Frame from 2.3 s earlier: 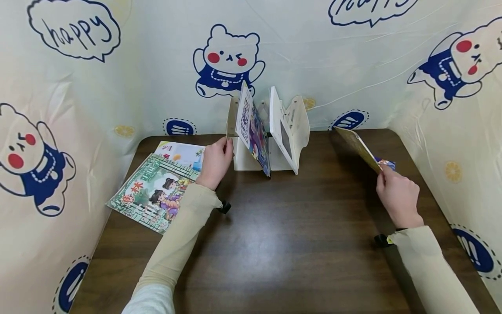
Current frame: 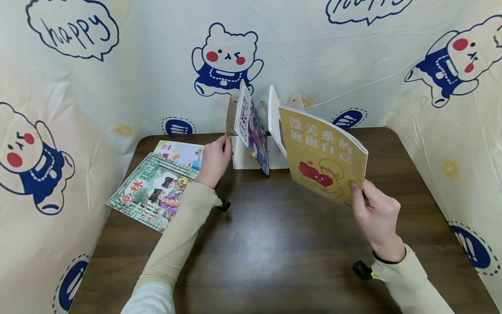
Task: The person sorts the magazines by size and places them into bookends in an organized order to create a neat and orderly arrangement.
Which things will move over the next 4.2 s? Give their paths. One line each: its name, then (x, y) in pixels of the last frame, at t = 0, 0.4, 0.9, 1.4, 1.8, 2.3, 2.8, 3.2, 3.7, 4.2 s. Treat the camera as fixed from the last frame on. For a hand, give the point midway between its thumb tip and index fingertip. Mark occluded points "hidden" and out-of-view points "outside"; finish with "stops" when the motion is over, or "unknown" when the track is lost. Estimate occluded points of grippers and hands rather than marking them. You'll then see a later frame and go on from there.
magazine with blue illustrated front and mustard-yellow back: (322, 159) (305, 160) (282, 159) (267, 146) (259, 136) (254, 125) stops
right hand: (343, 183) (327, 185) (306, 181) (289, 170) (272, 160) (258, 152) (255, 144) (251, 144) (250, 149) (254, 148)

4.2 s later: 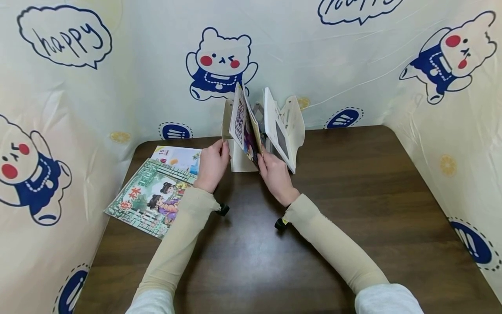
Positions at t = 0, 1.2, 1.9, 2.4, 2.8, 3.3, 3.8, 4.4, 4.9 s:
left hand: (220, 147) (220, 147) (221, 146) (220, 146) (219, 142) (218, 148) (221, 173) (224, 186) (223, 189)
right hand: (252, 151) (249, 159) (248, 160) (250, 165) (254, 176) (269, 183) (277, 186) (283, 188) (296, 160)

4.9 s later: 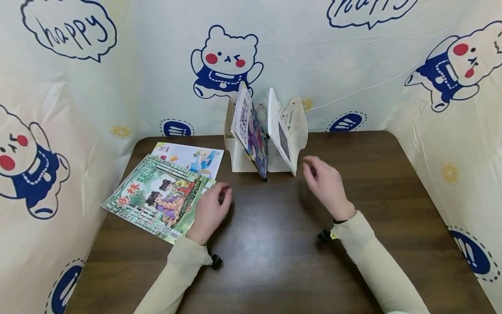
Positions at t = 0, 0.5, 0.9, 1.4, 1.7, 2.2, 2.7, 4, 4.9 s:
left hand: (223, 189) (222, 192) (220, 192) (207, 189) (192, 187) (191, 178) (196, 177) (204, 170) (198, 173)
right hand: (298, 163) (298, 137) stops

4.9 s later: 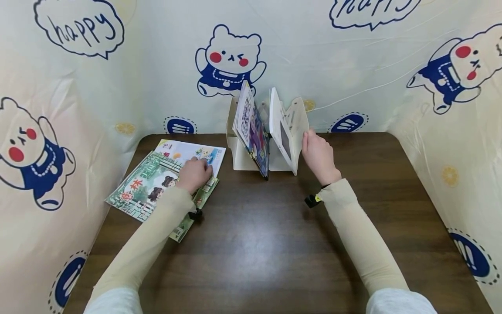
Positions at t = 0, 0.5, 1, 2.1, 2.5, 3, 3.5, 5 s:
white magazine with red title: (188, 156) (188, 156) (188, 156) (188, 156) (188, 156) (177, 167) (177, 167) (188, 150)
green illustrated magazine: (162, 193) (158, 198) (155, 212) (150, 229) stops
left hand: (200, 170) (187, 178) (184, 188) (177, 193) (156, 182) (138, 178) (135, 175) (171, 144)

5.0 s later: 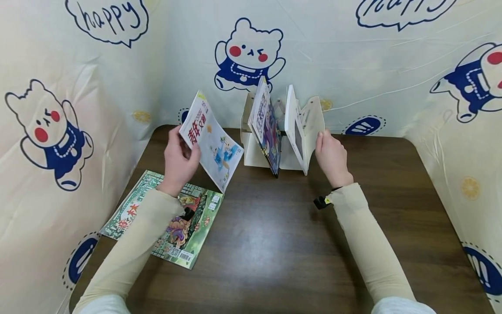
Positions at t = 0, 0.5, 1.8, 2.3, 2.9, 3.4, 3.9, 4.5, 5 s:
white magazine with red title: (211, 142) (206, 142) (212, 142) (212, 147) (215, 169) (233, 173) (253, 155) (262, 141) (267, 130)
left hand: (186, 135) (180, 137) (197, 145) (197, 156) (197, 183) (214, 189) (236, 166) (249, 147) (255, 138)

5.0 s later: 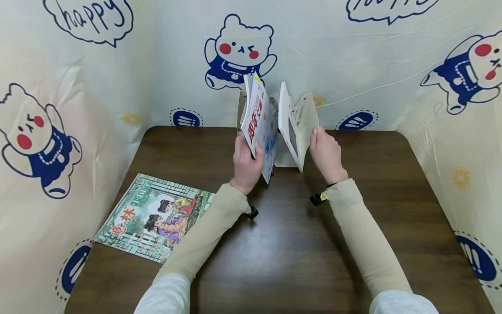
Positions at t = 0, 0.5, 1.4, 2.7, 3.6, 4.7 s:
left hand: (249, 137) (254, 137) (259, 129) (254, 146) (251, 151) (216, 153)

